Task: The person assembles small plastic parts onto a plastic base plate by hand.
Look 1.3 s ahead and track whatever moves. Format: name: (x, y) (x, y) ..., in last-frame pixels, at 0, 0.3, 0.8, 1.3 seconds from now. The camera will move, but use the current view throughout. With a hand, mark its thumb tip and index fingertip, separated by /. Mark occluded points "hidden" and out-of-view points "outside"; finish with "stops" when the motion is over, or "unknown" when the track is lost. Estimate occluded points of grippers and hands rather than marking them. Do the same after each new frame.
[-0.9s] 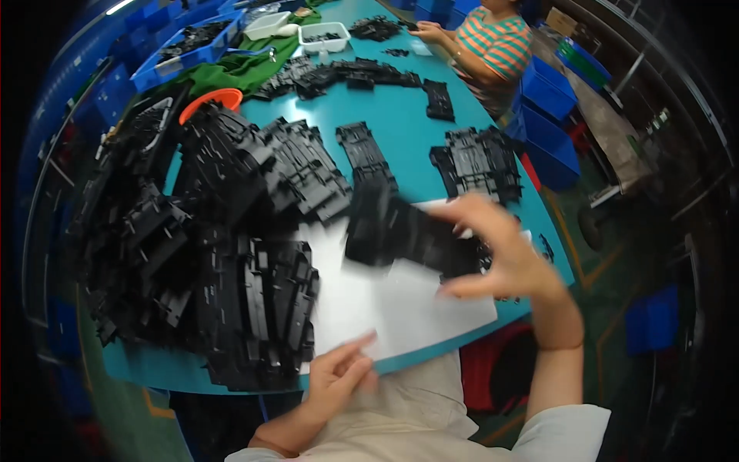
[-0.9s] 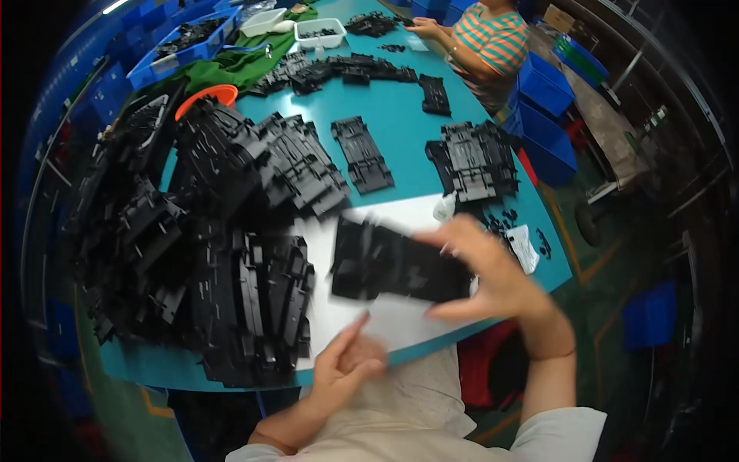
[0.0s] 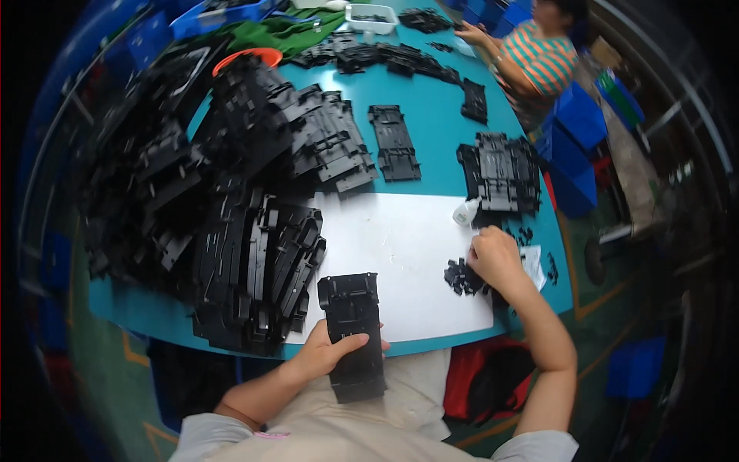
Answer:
black plastic base plate: (352, 336) (361, 330) (367, 336) (368, 335)
small black plastic part: hidden (424, 236) (405, 234) (397, 237)
left hand: (366, 335)/(379, 323) (374, 334)/(387, 316) (381, 345)/(394, 324) (381, 345)/(394, 323)
right hand: (476, 251)/(480, 252) (432, 233)/(431, 231) (413, 236)/(408, 228) (404, 236)/(400, 232)

